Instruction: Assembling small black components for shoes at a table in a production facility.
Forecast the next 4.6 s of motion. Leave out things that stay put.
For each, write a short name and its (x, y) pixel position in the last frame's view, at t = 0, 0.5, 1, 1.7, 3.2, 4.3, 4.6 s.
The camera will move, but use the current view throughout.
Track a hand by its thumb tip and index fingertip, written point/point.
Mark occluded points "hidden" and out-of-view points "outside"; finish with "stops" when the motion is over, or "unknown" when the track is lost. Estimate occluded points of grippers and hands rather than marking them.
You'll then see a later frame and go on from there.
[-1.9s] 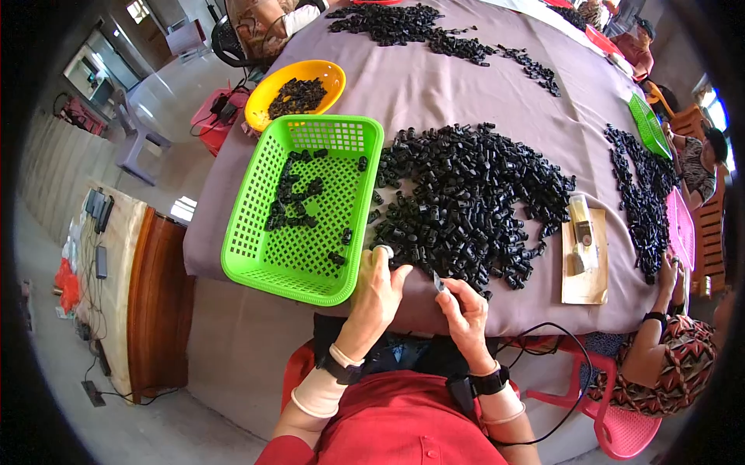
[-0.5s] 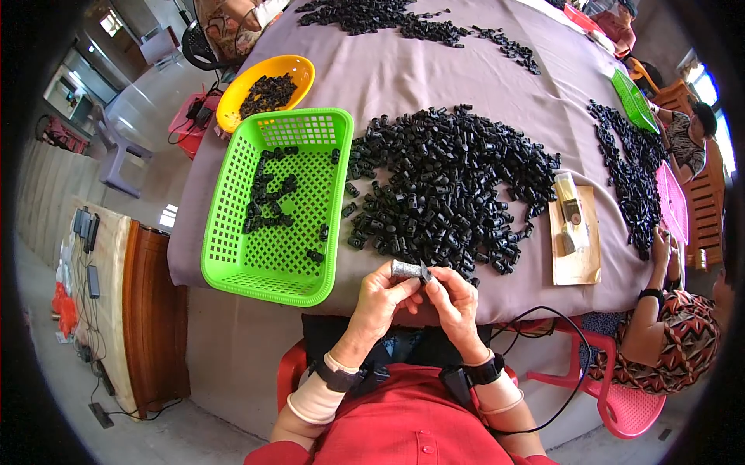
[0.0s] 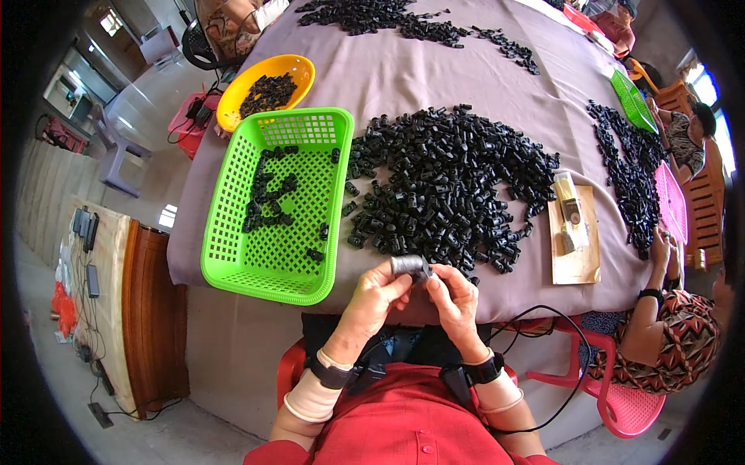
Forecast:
small metal blade: (426, 270) (420, 267) (412, 270) (413, 279) (404, 278) stops
small black plastic component: (418, 277) (411, 264) (405, 266) (400, 261) (405, 269) stops
left hand: (410, 279)/(417, 268) (398, 262)/(404, 253) (394, 261)/(401, 256) (390, 261)/(392, 254) (397, 272)/(404, 258) stops
right hand: (428, 282)/(426, 271) (426, 279)/(424, 271) (420, 281)/(419, 273) (422, 285)/(422, 278) (413, 289)/(414, 279) unknown

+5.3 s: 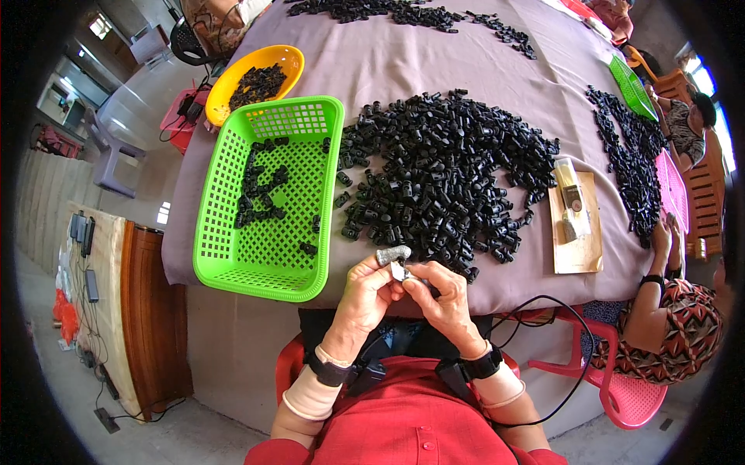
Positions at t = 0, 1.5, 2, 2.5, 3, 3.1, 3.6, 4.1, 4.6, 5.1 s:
small metal blade: (398, 271) (397, 269) (397, 276) (398, 274) (396, 272) (396, 271) (397, 276) (410, 267) (425, 259) (424, 261)
small black plastic component: (402, 262) (402, 261) (399, 264) (400, 264) (401, 261) (400, 261) (399, 263) (403, 267) (299, 222) hidden
left hand: (392, 263)/(401, 253) (391, 263)/(402, 253) (385, 263)/(397, 254) (386, 262)/(398, 254) (388, 262)/(399, 253) (389, 262)/(399, 253) (384, 262)/(396, 254) (395, 261)/(401, 251) (298, 221)/(291, 202) (370, 250)/(373, 233)
right hand: (408, 284)/(410, 271) (407, 283)/(410, 269) (406, 286)/(408, 272) (407, 285)/(409, 270) (405, 284)/(409, 270) (405, 283)/(409, 270) (406, 287)/(409, 273) (416, 277)/(416, 269) (429, 270)/(425, 264) (428, 273)/(425, 267)

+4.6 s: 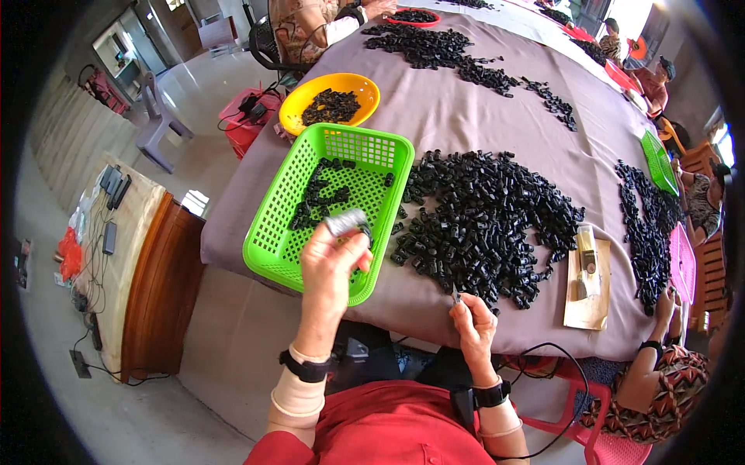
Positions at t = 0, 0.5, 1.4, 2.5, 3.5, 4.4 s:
left hand: (364, 235)/(362, 217) (410, 277)/(416, 263) (415, 269)/(414, 257) (439, 299)/(441, 291) (438, 295)/(444, 291) (431, 299)/(439, 283)

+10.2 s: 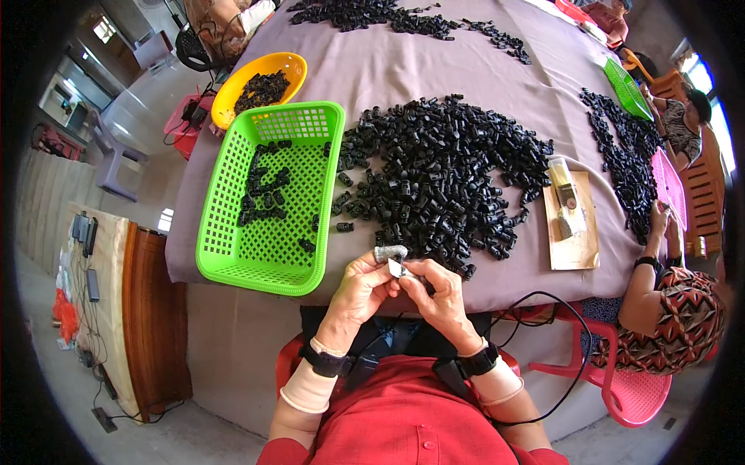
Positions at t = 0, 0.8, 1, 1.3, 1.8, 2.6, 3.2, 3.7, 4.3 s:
small metal blade: (396, 269) (425, 242) (424, 244) (420, 250) (427, 250) (426, 254) (419, 257) (418, 256) (399, 266)
small black plastic component: (398, 259) (398, 253) (399, 254) (402, 258) (311, 206) (298, 201) stops
small black plastic component: hidden hidden hidden hidden hidden (379, 247) (394, 258) stops
left hand: (391, 264)/(398, 250) (393, 261)/(399, 248) (395, 262)/(399, 248) (397, 266)/(401, 249) (318, 223)/(303, 198) (386, 256)/(376, 238) (399, 265)/(394, 251) (389, 256)/(395, 240) (390, 259)/(400, 247)
right hand: (403, 280)/(407, 268) (429, 255)/(421, 255) (431, 254)/(423, 255) (424, 262)/(422, 258) (430, 264)/(425, 261) (428, 266)/(424, 264) (421, 269)/(421, 265) (422, 269)/(420, 264) (407, 279)/(407, 264)

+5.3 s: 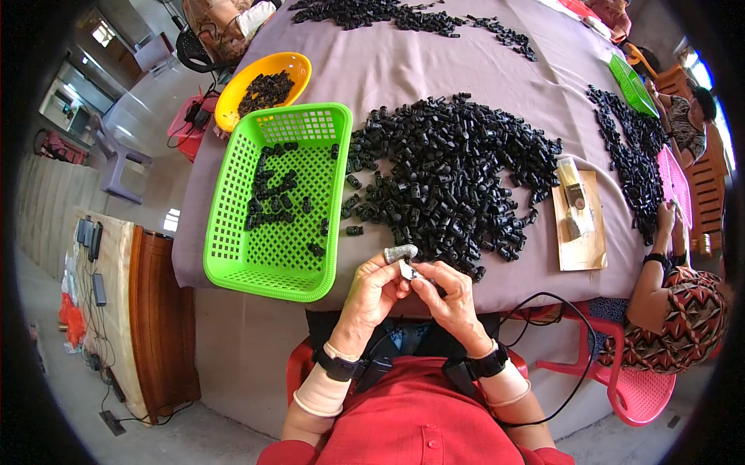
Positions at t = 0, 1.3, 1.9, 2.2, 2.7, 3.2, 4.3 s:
small metal blade: (406, 270) (402, 270) (402, 273) (402, 273) (401, 272) (425, 260) (426, 259)
left hand: (398, 261)/(408, 250) (401, 264)/(408, 253) (398, 265)/(406, 252) (399, 266)/(408, 252) (399, 265)/(408, 253) (408, 265)/(415, 254) (405, 234)/(391, 223)
right hand: (416, 283)/(415, 268) (413, 282)/(415, 270) (414, 283)/(413, 267) (413, 285)/(413, 268) (411, 283)/(413, 269) (430, 272)/(426, 265) (429, 273)/(429, 266)

